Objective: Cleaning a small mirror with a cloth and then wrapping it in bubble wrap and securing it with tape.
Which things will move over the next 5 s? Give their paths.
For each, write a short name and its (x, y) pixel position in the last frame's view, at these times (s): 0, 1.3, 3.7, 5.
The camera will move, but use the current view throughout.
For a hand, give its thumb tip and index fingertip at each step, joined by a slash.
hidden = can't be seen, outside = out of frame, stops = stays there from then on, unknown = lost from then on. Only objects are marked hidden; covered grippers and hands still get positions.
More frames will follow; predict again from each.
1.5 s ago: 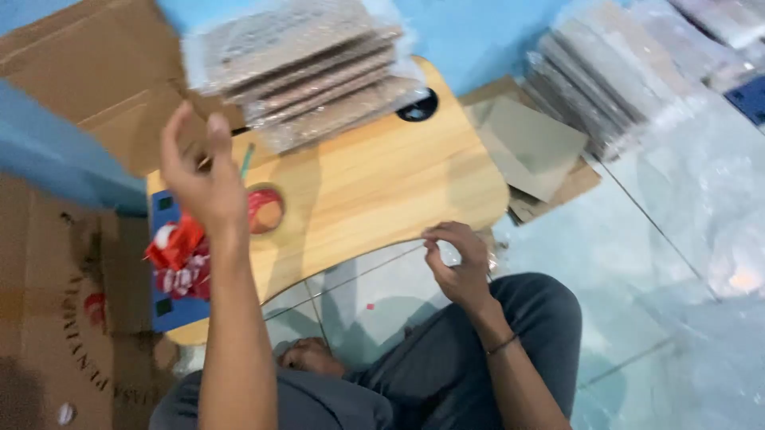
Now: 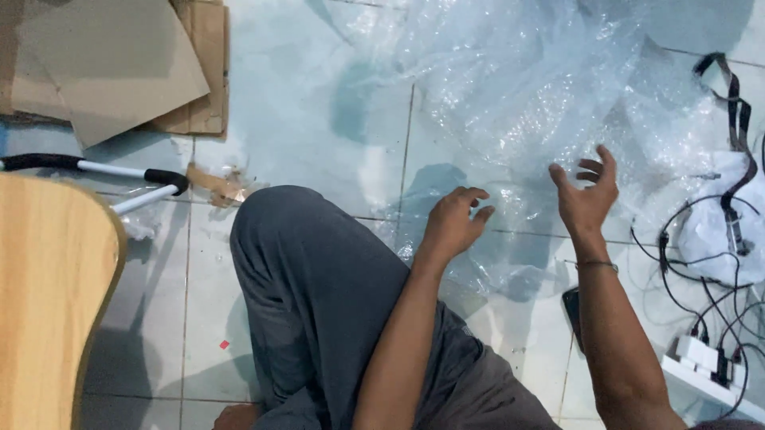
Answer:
clear bubble wrap sheet: (526, 119) (527, 108) (278, 330) (94, 326)
left hand: (488, 211)/(486, 198) (483, 218)/(482, 175) outside outside
right hand: (552, 167)/(601, 147) (536, 184)/(572, 162) unknown

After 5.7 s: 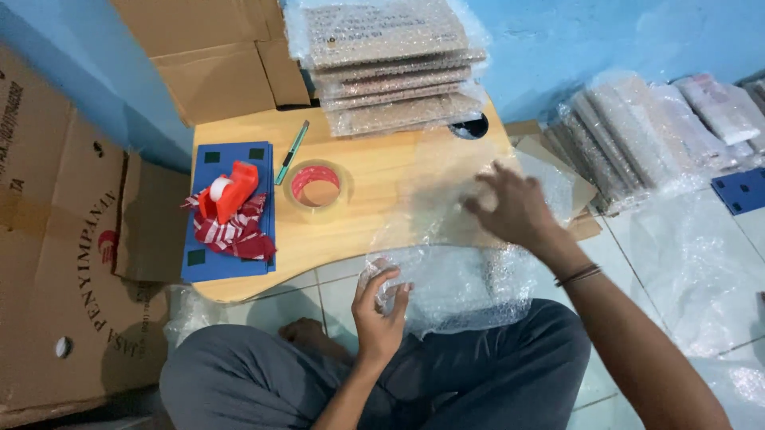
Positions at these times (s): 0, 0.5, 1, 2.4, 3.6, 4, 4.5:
clear bubble wrap sheet: (460, 233) (463, 235) (465, 218) (464, 190) (460, 182) (463, 182) (478, 167)
left hand: (406, 291)/(399, 276) (420, 351)/(410, 304) (417, 227)/(412, 217) (414, 120)/(416, 110) (422, 184)/(406, 155) (404, 153)/(399, 155) (450, 133)/(442, 141)
right hand: (469, 199)/(480, 174) (456, 216)/(471, 183) (453, 210)/(465, 179) (514, 109)/(533, 100) (531, 216)/(536, 210) (535, 222)/(543, 214) (550, 205)/(549, 203)

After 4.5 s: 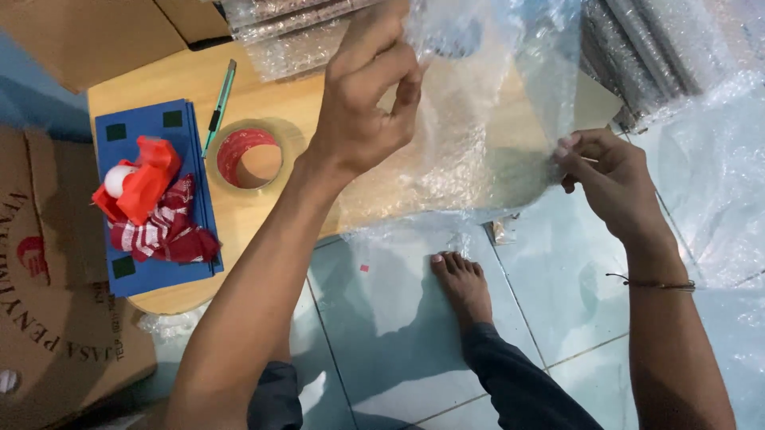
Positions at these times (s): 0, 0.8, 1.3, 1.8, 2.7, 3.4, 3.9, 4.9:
clear bubble wrap sheet: (466, 113) (435, 99) (431, 105) (423, 110) (420, 115) (416, 112) (412, 109) (477, 114)
left hand: (418, 71)/(404, 87) (341, 15)/(344, 5) (414, 91)/(403, 30) (415, 195)/(407, 130) (399, 89)/(376, 20) (420, 148)/(415, 103) (418, 156)/(409, 102) (382, 80)/(371, 25)
right hand: (565, 153)/(564, 150) (533, 118)/(560, 93) (466, 178)/(478, 140) (482, 222)/(463, 155) (485, 236)/(477, 176) (435, 140)/(442, 86) (441, 157)/(441, 105) (594, 139)/(600, 120)

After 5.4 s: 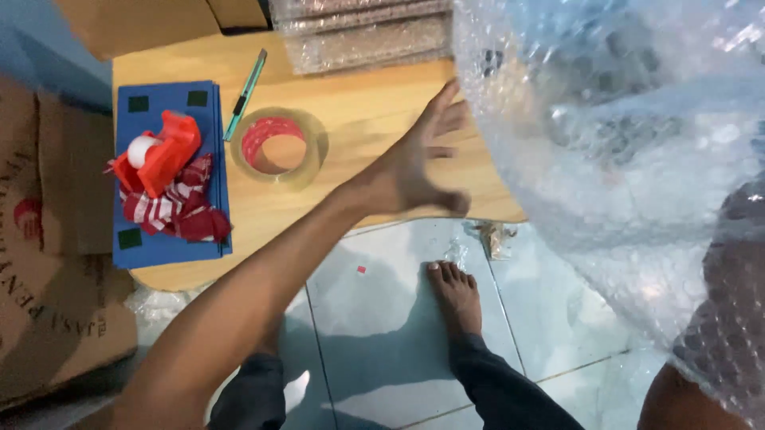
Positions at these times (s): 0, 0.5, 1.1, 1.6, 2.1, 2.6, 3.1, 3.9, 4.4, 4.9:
clear bubble wrap sheet: (622, 149) (600, 128) (567, 159) (529, 194) (520, 173) (558, 197) (481, 132) (462, 107) stops
left hand: (469, 198)/(457, 76) (483, 58)/(456, 15) (409, 90)/(411, 65) (325, 87)/(374, 72) (306, 65)/(412, 75) (442, 132)/(483, 90) (424, 10)/outside (447, 184)/(454, 138) (455, 182)/(453, 134) (457, 184)/(453, 126)
right hand: (434, 287)/(433, 269) (441, 284)/(439, 264) (443, 296)/(437, 265) (533, 288)/(543, 229) unknown

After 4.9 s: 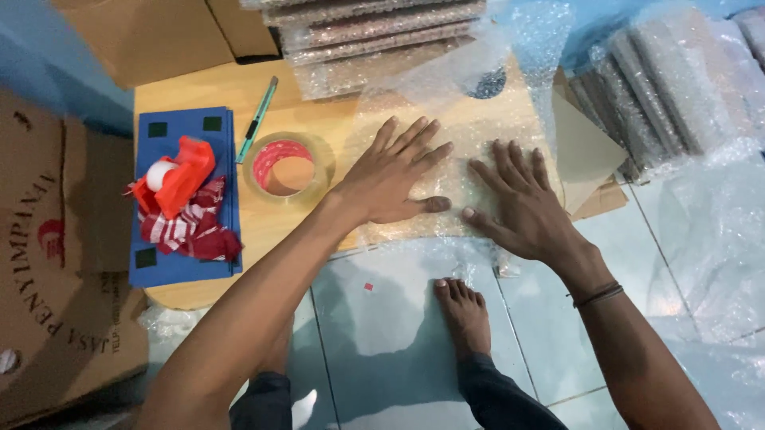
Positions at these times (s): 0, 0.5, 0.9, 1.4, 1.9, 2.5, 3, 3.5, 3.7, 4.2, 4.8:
clear bubble wrap sheet: (460, 131) (447, 145) stops
small blue-backed rectangular mirror: (183, 197) (183, 197) (183, 197) (183, 197) (183, 197) (183, 197) (166, 191) (153, 184) (138, 175) (252, 162) (490, 148)
red tape dispenser: (173, 178) (173, 178) (173, 178) (197, 165) (244, 194) (251, 187) stops
red and white striped cloth: (191, 229) (191, 229) (191, 229) (203, 225) (238, 254) (273, 248) stops
left hand: (451, 206)/(446, 150) (441, 154)/(416, 149) (240, 107)/(198, 87) (229, 214)/(180, 152) (274, 220)/(218, 168) (201, 203)/(113, 166) (219, 219)/(144, 178) (208, 211)/(130, 170) (195, 206)/(115, 161) (265, 245)/(233, 153) (376, 116)/(421, 159)
right hand: (464, 214)/(472, 161) (476, 213)/(480, 172) (488, 195)/(488, 184) (469, 201)/(466, 181) (467, 206)/(467, 183) (471, 207)/(470, 186) (473, 208)/(474, 186) (479, 204)/(480, 183) (481, 205)/(482, 183) (509, 174)/(514, 133) (607, 151)/(590, 158)

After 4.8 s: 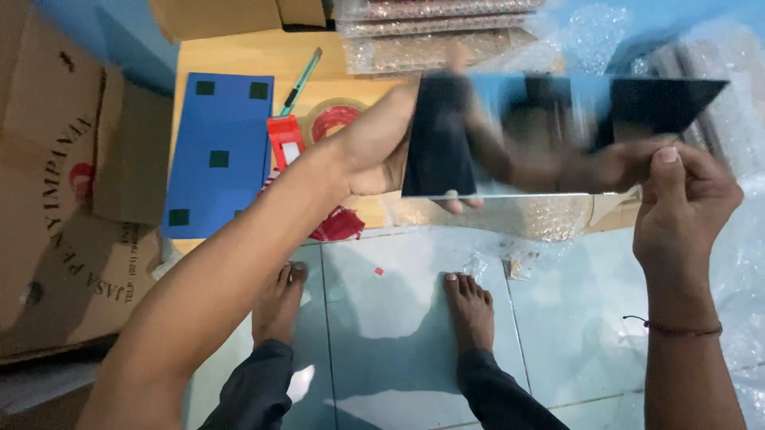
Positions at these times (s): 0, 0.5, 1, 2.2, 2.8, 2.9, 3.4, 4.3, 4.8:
small blue-backed rectangular mirror: (550, 135) (510, 162) (504, 168) (491, 176) stops
red tape dispenser: (287, 143) (287, 143) (287, 143) (287, 143) (287, 143) (287, 143) (287, 143) (287, 143) (353, 240)
red and white striped cloth: (335, 222) (335, 222) (335, 222) (335, 222) (335, 222) (335, 222) (335, 222) (332, 206) (352, 176)
left hand: (451, 82)/(481, 136) (454, 168)/(438, 146) (423, 210)/(405, 115) (426, 210)/(420, 171) (425, 204)/(421, 160) (426, 205)/(419, 170) (421, 204)/(410, 181) (302, 214)/(307, 198) (307, 164)/(309, 157)
right hand: (663, 154)/(643, 160) (600, 188)/(586, 195) (585, 190)/(571, 199) (567, 200)/(565, 211) (563, 201)/(573, 199) (562, 201)/(576, 195) (519, 247)/(548, 166) (537, 240)/(568, 170) (536, 240)/(567, 170)

